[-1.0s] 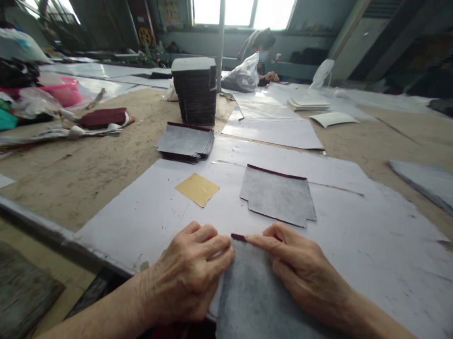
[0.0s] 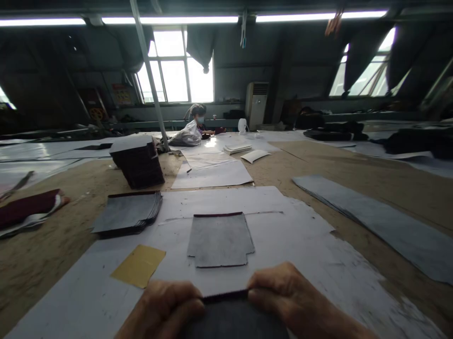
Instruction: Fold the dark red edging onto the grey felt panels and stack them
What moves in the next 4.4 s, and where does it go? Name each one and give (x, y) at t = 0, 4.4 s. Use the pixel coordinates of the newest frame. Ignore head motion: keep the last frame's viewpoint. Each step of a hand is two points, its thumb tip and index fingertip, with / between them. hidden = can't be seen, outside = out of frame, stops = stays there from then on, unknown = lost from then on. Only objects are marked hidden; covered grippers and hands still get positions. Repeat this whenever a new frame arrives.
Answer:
grey felt panel with dark red edging: (230, 322) (220, 234)
spread pile of flat grey felt panels: (368, 218) (427, 310)
right hand: (252, 293)/(257, 312) outside

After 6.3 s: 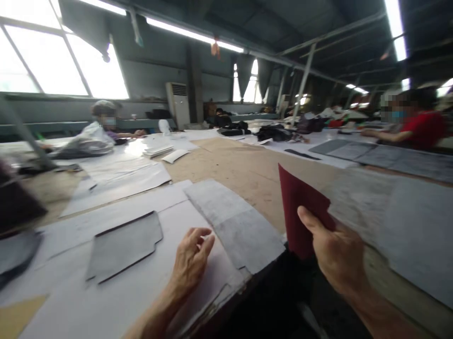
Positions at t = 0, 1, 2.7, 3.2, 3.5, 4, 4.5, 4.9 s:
grey felt panel with dark red edging: hidden outside (130, 337) outside outside outside outside outside
left hand: (211, 236)/(212, 237) (131, 295)/(140, 280) (136, 296)/(159, 277) unknown

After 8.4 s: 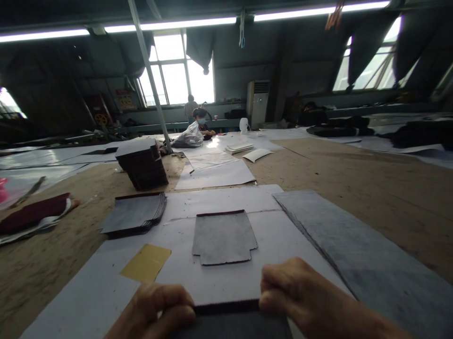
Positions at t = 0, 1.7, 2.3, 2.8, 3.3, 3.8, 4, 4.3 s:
grey felt panel with dark red edging: (230, 325) (223, 236) stops
grey felt panel with dark red edging: (393, 287) (393, 287) outside outside outside outside outside outside
left hand: (196, 297)/(187, 316) (204, 216)/(205, 197) outside/(417, 338) (376, 321)/(381, 305) (317, 255)/(326, 279) (230, 301)/(241, 287) (233, 294)/(247, 294) (239, 289)/(256, 297)
right hand: (266, 294)/(278, 307) (409, 337)/(404, 313) (413, 316)/(423, 336) outside outside outside (266, 316)/(255, 317) (275, 287)/(264, 284)

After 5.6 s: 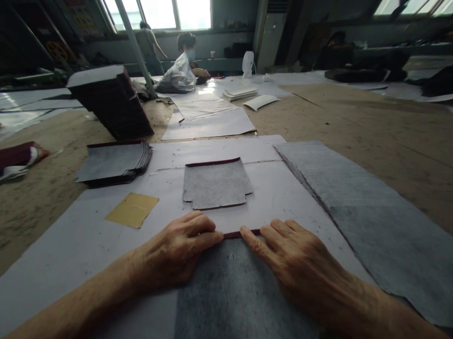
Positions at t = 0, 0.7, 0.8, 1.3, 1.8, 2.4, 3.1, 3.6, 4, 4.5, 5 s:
grey felt panel with dark red edging: (234, 292) (230, 285) (225, 283) (223, 284) (225, 279) (225, 280) (222, 276) (223, 277) (225, 286) (217, 271) (228, 241)
left hand: (205, 241)/(228, 241) (204, 246)/(217, 250) (206, 245)/(217, 250) (183, 245)/(200, 247) (186, 249)/(199, 253) (175, 246)/(190, 245) (183, 287)/(193, 273) (181, 287)/(193, 273) (183, 294)/(194, 279) (178, 261)/(190, 251) (181, 223)/(180, 236)
right hand: (267, 247)/(242, 232) (272, 221)/(262, 218) (244, 234)/(228, 234) (228, 245)/(212, 236) (210, 249)/(202, 252) (215, 251)/(193, 244) (207, 244)/(184, 241) (209, 248)/(184, 243) (216, 240)/(194, 236) (220, 244)/(216, 258) (265, 218)/(273, 228)

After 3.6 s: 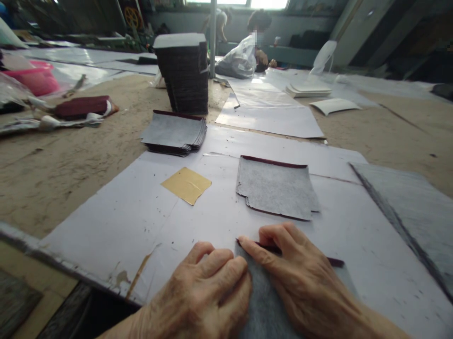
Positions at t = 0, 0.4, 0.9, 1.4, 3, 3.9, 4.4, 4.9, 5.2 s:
grey felt panel with dark red edging: (287, 301) (289, 312) (280, 289) (300, 263) (282, 189) stops
grey felt panel with dark red edging: outside outside outside outside outside hidden hidden outside (305, 327)
left hand: (240, 291)/(251, 281) (245, 302)/(254, 288) (247, 265)/(256, 257) (269, 228)/(251, 238) (285, 174)/(302, 157) outside outside (301, 254)/(292, 248) (271, 249)/(280, 240)
right hand: (272, 261)/(243, 243) (284, 256)/(256, 240) (300, 267)/(290, 280) (366, 259)/(380, 278) outside outside unknown

